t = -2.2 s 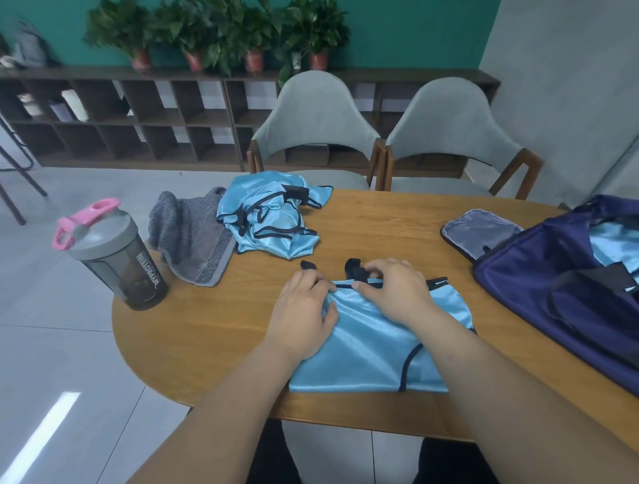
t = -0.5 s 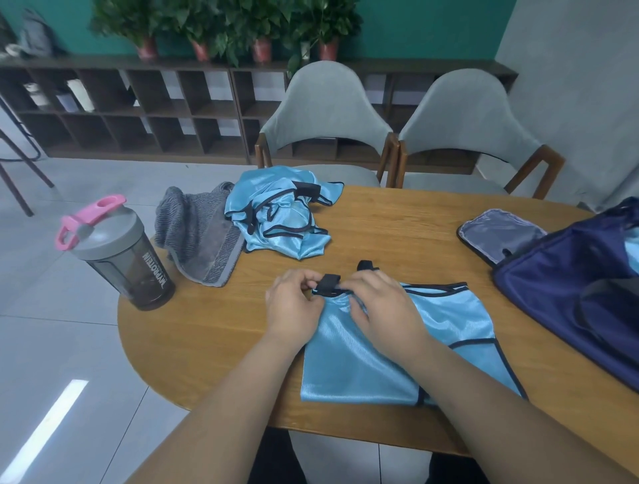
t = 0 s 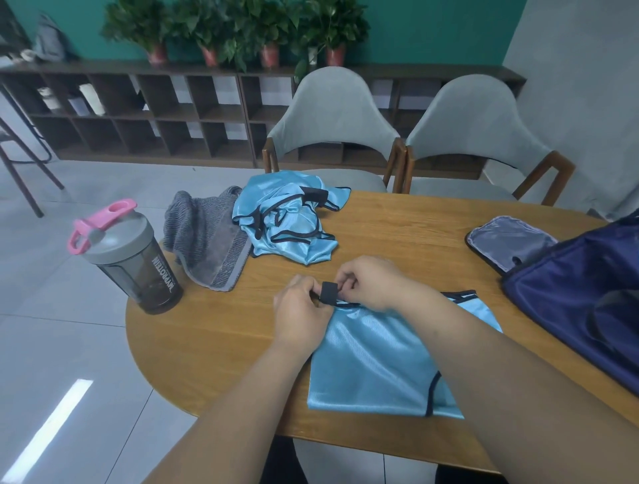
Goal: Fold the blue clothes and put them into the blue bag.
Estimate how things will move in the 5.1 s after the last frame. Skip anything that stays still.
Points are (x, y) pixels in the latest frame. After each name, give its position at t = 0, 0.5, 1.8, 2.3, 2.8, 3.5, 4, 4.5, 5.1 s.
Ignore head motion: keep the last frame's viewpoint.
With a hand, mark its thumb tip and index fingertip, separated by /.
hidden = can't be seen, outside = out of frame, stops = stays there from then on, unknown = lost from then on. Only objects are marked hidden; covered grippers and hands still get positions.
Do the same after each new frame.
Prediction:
light blue vest with black trim: (391, 355) (389, 356) (401, 347) (412, 348) (416, 342) (398, 336) (407, 331) (378, 336) (357, 320)
left hand: (327, 302)/(325, 302) (323, 306)/(318, 301) (325, 303)/(337, 296) (402, 329)/(391, 292) (391, 325)/(379, 286) (507, 426)/(509, 407) (482, 365)/(504, 361) (338, 347)/(347, 341) (330, 342)/(336, 322)
right hand: (341, 292)/(338, 293) (342, 291)/(331, 294) (387, 323)/(379, 303) (412, 332)/(414, 298) (487, 314)/(484, 290) (472, 313)/(488, 307) (475, 269)/(482, 272) (369, 256)/(375, 251) (380, 290)/(364, 272)

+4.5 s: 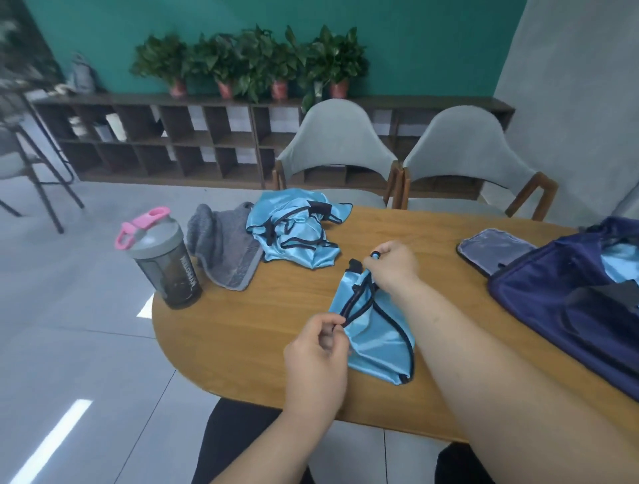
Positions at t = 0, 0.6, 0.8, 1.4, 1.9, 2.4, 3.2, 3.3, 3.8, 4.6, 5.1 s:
light blue vest with black trim: (373, 325) (356, 311) (372, 307) (372, 310) (372, 307) (372, 301) (373, 304) (379, 311) (374, 306) (385, 314) (382, 315)
left hand: (338, 330)/(346, 323) (331, 329)/(337, 312) (337, 315)/(337, 296) (365, 308)/(361, 280) (349, 319)/(356, 292) (372, 342)/(365, 323) (349, 313)/(345, 302) (353, 307)/(351, 291) (349, 278)/(352, 277) (375, 306)/(384, 290) (369, 304)/(365, 278)
right hand: (366, 258)/(372, 255) (376, 287)/(361, 271) (340, 313)/(351, 283) (373, 327)/(378, 291) (384, 336)/(381, 300) (385, 341)/(393, 333) (409, 317)/(406, 305) (413, 311)/(409, 295) (405, 288)/(399, 285) (398, 292)/(405, 301) (403, 305)/(395, 282)

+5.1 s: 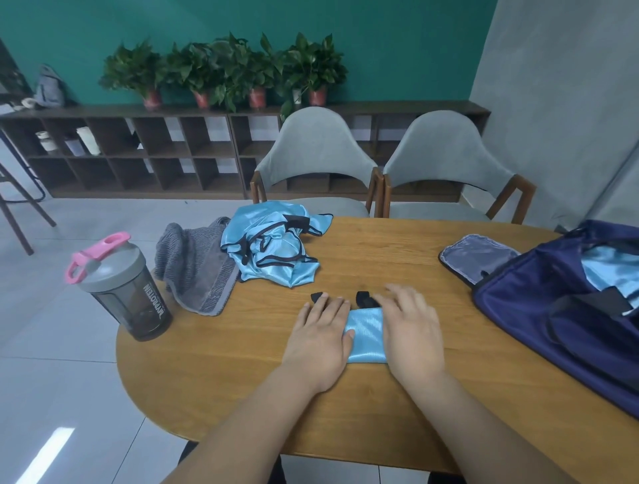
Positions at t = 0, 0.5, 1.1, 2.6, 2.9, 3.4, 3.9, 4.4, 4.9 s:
light blue vest with black trim: (365, 334) (358, 333) (354, 329) (413, 313) (483, 293) (630, 289) (595, 272) (595, 270) (599, 265)
left hand: (351, 325)/(347, 296) (349, 319)/(332, 289) (319, 308)/(304, 281) (420, 294)/(406, 283) (491, 273)/(474, 260) (629, 272)/(607, 258) outside/(597, 271) (637, 295)/(596, 275) (633, 298)/(601, 276)
right hand: (387, 323)/(378, 298) (366, 329)/(369, 295) (362, 314)/(365, 284) (439, 300)/(439, 292) (525, 284)/(521, 271) outside outside (636, 242)/outside (611, 250)/(599, 255)

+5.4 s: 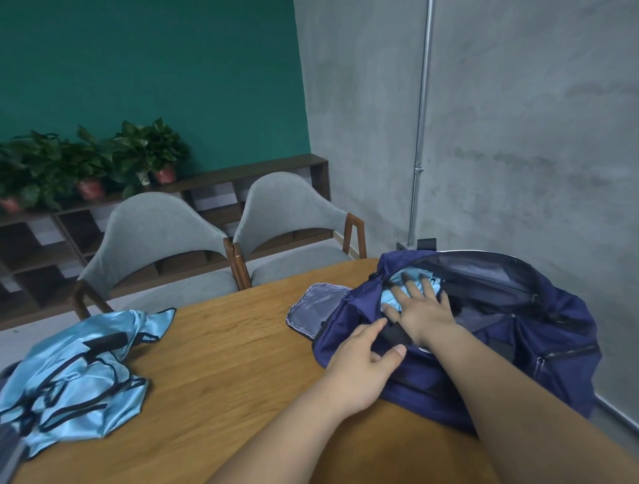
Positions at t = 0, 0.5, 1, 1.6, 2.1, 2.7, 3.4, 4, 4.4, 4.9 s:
light blue vest with black trim: (407, 289) (395, 297) (407, 288) stops
light blue vest with black trim: (80, 376) (80, 376) (80, 376) (80, 376) (80, 376) (75, 376) (123, 372) (186, 381) (181, 377) (201, 404)
left hand: (402, 345)/(386, 313) (380, 340)/(364, 312) (272, 374)/(261, 340) (116, 462)/(116, 430) (77, 469)/(48, 436) (85, 464)/(56, 430) (82, 463)/(64, 434) (81, 474)/(67, 448) (186, 455)/(184, 423) (173, 460)/(176, 438)
right hand: (391, 316)/(390, 288) (391, 286)/(395, 278) (284, 329)/(294, 325) (143, 458)/(145, 415) (99, 442)/(92, 402) (73, 402)/(79, 372) (187, 371)/(182, 364) (263, 364)/(269, 359) (192, 420)/(199, 379) (281, 355)/(274, 361)

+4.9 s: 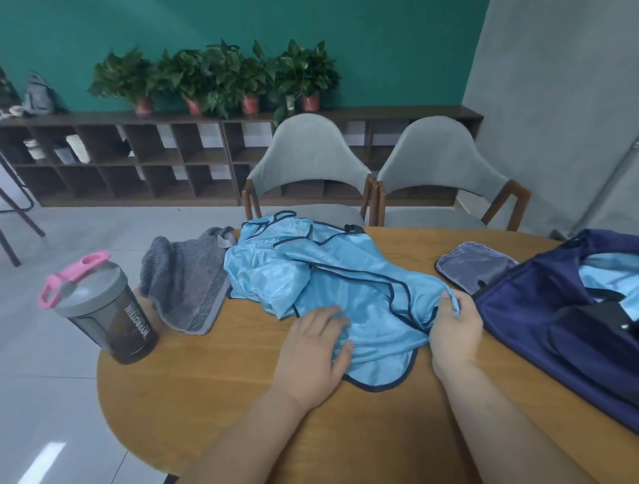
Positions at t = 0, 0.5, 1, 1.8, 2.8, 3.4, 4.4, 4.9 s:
light blue vest with black trim: (364, 307) (364, 325) (393, 359) (399, 362) (407, 321) (409, 331) (405, 327) (411, 326)
left hand: (350, 340)/(347, 325) (352, 345)/(348, 340) (388, 382)/(362, 376) (367, 381)/(362, 342) (324, 346)/(336, 326) (372, 379)/(357, 324) (340, 331)/(331, 342) (378, 380)/(368, 320)
right hand: (447, 295)/(438, 298) (400, 333)/(407, 301) (434, 245)/(434, 246) (416, 310)/(419, 299) (367, 350)/(369, 346) (370, 347)/(376, 360) (390, 331)/(389, 348) (394, 331)/(391, 332)

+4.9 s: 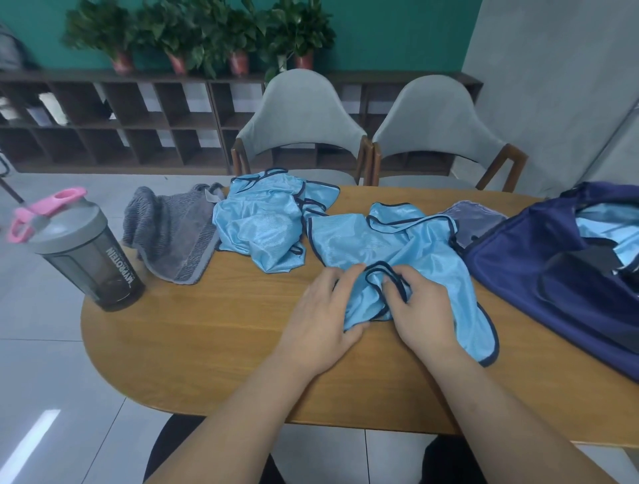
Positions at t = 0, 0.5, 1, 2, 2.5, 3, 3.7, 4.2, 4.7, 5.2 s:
light blue vest with black trim: (404, 271) (403, 270) (403, 269) (389, 267) (383, 266) (375, 255) (375, 271) (372, 260) stops
left hand: (369, 323)/(361, 264) (338, 297)/(331, 260) (344, 299)/(335, 267) (288, 275)/(301, 253) (299, 268)/(302, 256) (268, 255)/(269, 248) (274, 255)/(275, 253) (267, 253)/(267, 253) (272, 254)/(272, 255) (284, 260)/(283, 253)
right hand: (387, 277)/(384, 278) (367, 302)/(362, 287) (359, 300)/(373, 297) (403, 294)/(401, 269) (422, 293)/(431, 284) (423, 302)/(423, 289) (431, 305)/(430, 299) (429, 298)/(431, 288) (411, 310)/(405, 298) (424, 307)/(419, 298)

